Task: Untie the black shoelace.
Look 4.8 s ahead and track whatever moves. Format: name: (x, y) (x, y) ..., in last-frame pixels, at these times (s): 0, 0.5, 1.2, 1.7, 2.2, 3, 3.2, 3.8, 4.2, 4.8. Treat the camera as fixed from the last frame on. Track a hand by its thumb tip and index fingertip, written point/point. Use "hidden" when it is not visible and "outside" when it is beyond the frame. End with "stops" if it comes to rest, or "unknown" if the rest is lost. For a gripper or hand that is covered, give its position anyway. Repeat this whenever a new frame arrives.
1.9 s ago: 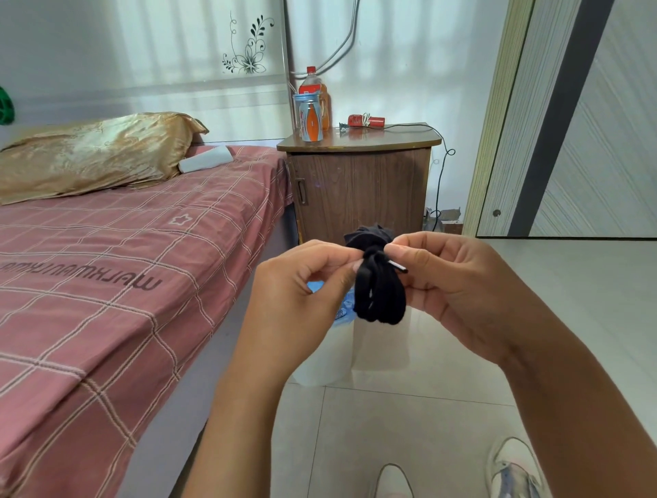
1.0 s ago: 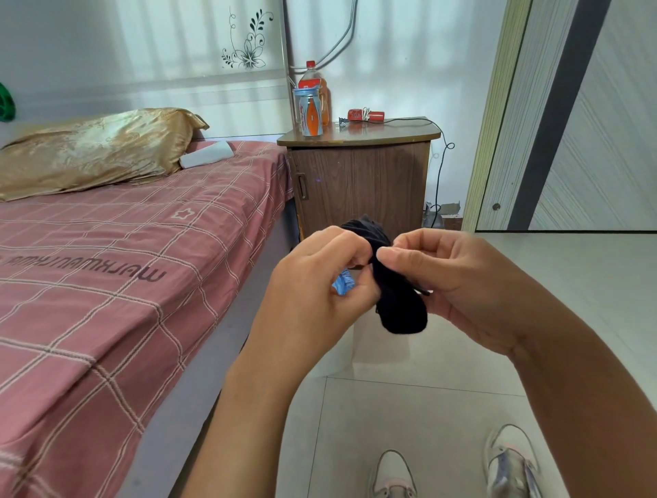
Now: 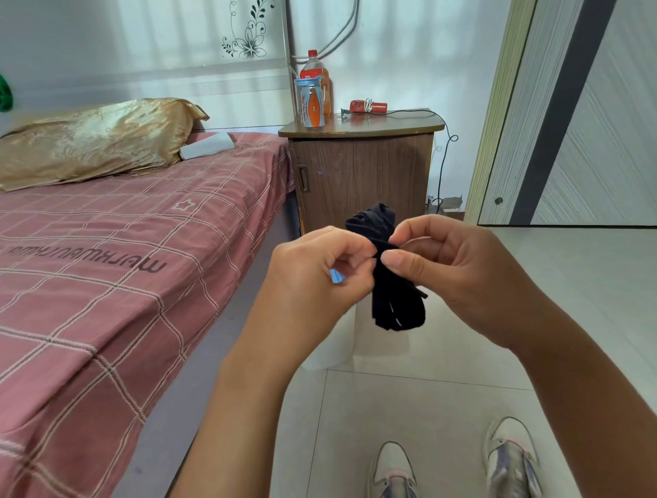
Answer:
black shoelace: (390, 277) (377, 280) (359, 294) (362, 265) (355, 265) (340, 271) (347, 271) (351, 257) (351, 268) (315, 263)
left hand: (363, 262)/(373, 259) (354, 267)/(349, 263) (355, 280)/(350, 275) (333, 256)/(346, 255) (352, 266)/(364, 244) (355, 254)/(357, 266) (364, 250)/(371, 265) (364, 251)/(369, 254) (333, 250)/(342, 266) (296, 241)/(302, 262)
right hand: (393, 259)/(384, 245) (377, 252)/(369, 254) (367, 274)/(373, 284) (379, 260)/(381, 268) (394, 248)/(392, 246) (412, 248)/(412, 245) (446, 237)/(440, 229) (414, 220)/(389, 223) (381, 265)/(375, 267) (415, 258)/(409, 256)

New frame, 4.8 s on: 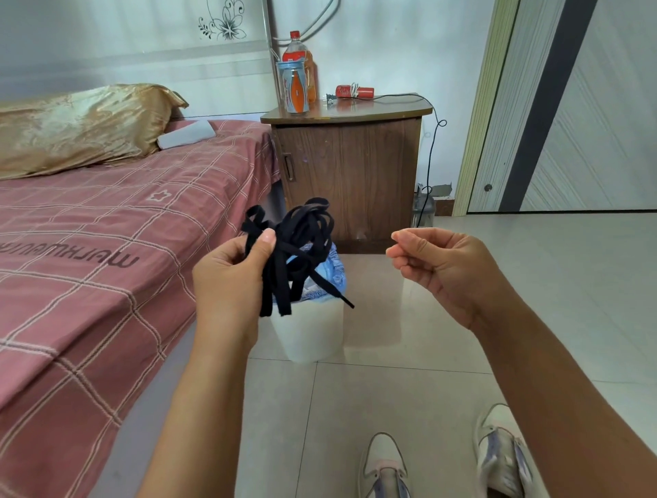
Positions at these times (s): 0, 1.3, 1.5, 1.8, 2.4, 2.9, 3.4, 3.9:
black shoelace: (293, 252) (437, 288) (389, 310) (364, 309) (331, 330) (308, 412) (314, 399) (358, 403)
black shoelace: hidden hidden hidden hidden (416, 331) (440, 362) (481, 310) (624, 306)
left hand: (272, 229)/(277, 252) (260, 320)/(270, 318) (311, 307)/(314, 307) (341, 294)/(344, 301) (312, 288)/(308, 307) (297, 282)/(306, 292) (296, 285)/(296, 295) (371, 323)/(372, 328)
right hand: (400, 244)/(393, 242) (441, 249)/(419, 251) (402, 267)/(373, 270) (381, 285)/(368, 279) (435, 267)/(427, 264) (453, 281)/(446, 282) (576, 212)/(576, 218) outside

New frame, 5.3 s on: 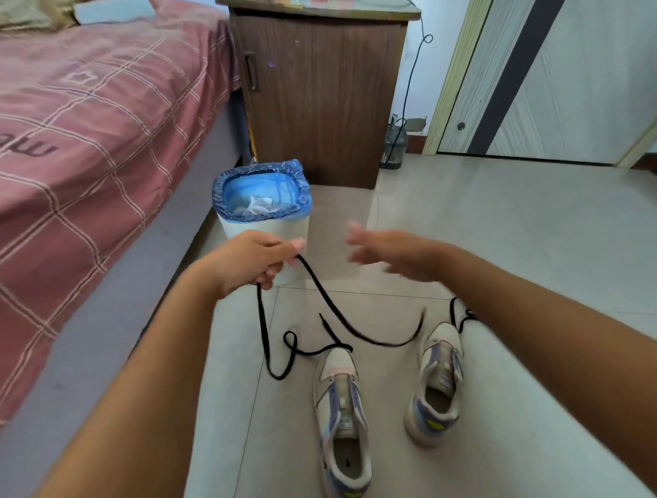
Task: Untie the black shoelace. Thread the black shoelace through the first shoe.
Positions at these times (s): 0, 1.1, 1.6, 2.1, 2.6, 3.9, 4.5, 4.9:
black shoelace: (282, 344) (317, 267) (330, 328) (299, 305) (332, 299) (318, 313) (329, 284) (339, 295)
left hand: (305, 243)/(293, 267) (181, 253)/(188, 269) (329, 274)/(323, 295) (253, 251)/(249, 268) (182, 268)/(195, 279) (284, 306)/(291, 316) (275, 360)/(286, 364) (323, 367)/(318, 366)
right hand: (356, 237)/(355, 264) (469, 232)/(460, 242) (321, 273)/(328, 293) (365, 282)/(366, 302) (463, 305)/(476, 324) (338, 250)/(338, 251) (357, 305)/(356, 306) (371, 361)/(364, 358)

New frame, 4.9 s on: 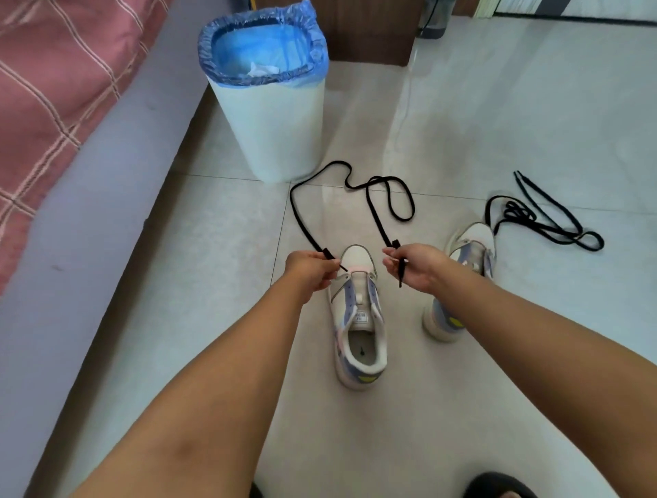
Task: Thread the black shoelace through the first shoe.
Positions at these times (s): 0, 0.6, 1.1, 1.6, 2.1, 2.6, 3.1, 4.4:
left hand: (339, 264)/(334, 263) (338, 273)/(337, 272) (341, 275)/(339, 274) (342, 274)/(341, 275) (346, 272)/(344, 276) (363, 293)/(347, 277) (356, 296)/(342, 276) (345, 289)/(352, 283)
right hand: (392, 260)/(385, 256) (386, 260)/(387, 263) (380, 266)/(382, 257) (379, 277)/(382, 267) (375, 273)/(384, 265) (369, 287)/(379, 278) (371, 292)/(374, 291) (387, 290)/(382, 294)

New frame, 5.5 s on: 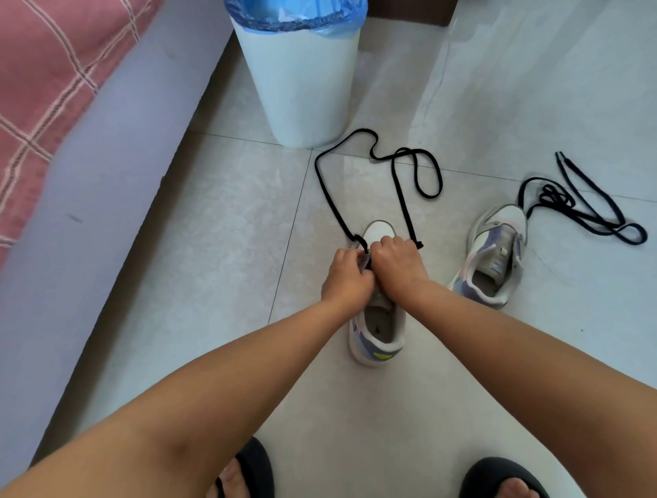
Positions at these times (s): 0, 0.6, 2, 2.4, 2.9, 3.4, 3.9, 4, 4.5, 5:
black shoelace: (385, 158) (386, 158) (387, 159) (387, 160) (394, 157) (396, 200) (391, 197) (387, 199) (379, 281) (399, 258)
white and purple sneaker: (378, 303) (371, 298) (363, 318) (363, 318) (362, 322) (362, 310) (362, 294) stops
left hand: (370, 271)/(372, 260) (346, 296)/(337, 274) (366, 267)/(365, 261) (376, 272)/(357, 256) (372, 270)/(376, 266) (388, 261)/(390, 260) (388, 303)/(411, 307) (398, 316)/(421, 318) (340, 227)/(347, 234) (364, 209)/(358, 208)
right hand: (389, 293)/(383, 277) (388, 285)/(383, 286) (367, 260)/(369, 257) (368, 259)/(370, 260) (372, 272)/(366, 274) (375, 381)/(330, 441) (407, 291)/(393, 303) (390, 286)/(378, 307) (362, 289)/(361, 301) (364, 291)/(372, 307)

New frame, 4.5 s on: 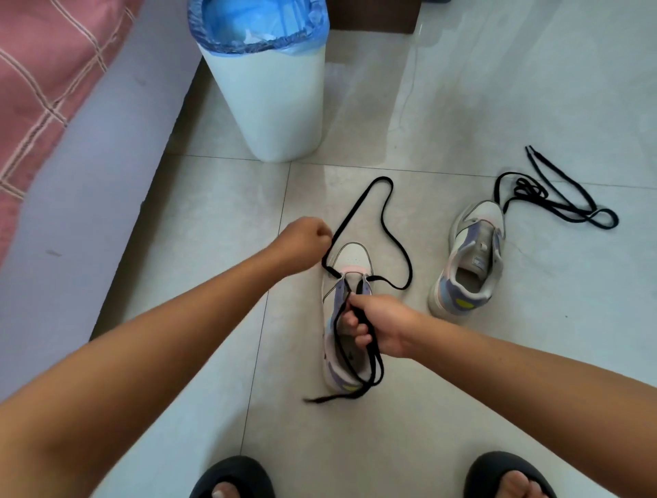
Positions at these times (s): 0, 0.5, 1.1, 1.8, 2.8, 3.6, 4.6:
black shoelace: (364, 287) (383, 262) (325, 250) (333, 259) (358, 271) (339, 306) (338, 290)
white and purple sneaker: (346, 313) (346, 313) (346, 313) (358, 306) (347, 294) (312, 277) (312, 277)
left hand: (322, 238)/(329, 243) (346, 216)/(341, 216) (325, 190)/(328, 202) (369, 297)/(335, 287) (357, 277)/(314, 259) (312, 235)/(309, 223) (272, 194)/(280, 194)
right hand: (349, 297)/(349, 309) (351, 298)/(359, 314) (342, 290)/(341, 298) (347, 268)/(348, 272) (404, 336)/(409, 378) (369, 400)/(374, 428) (398, 375)/(413, 408)

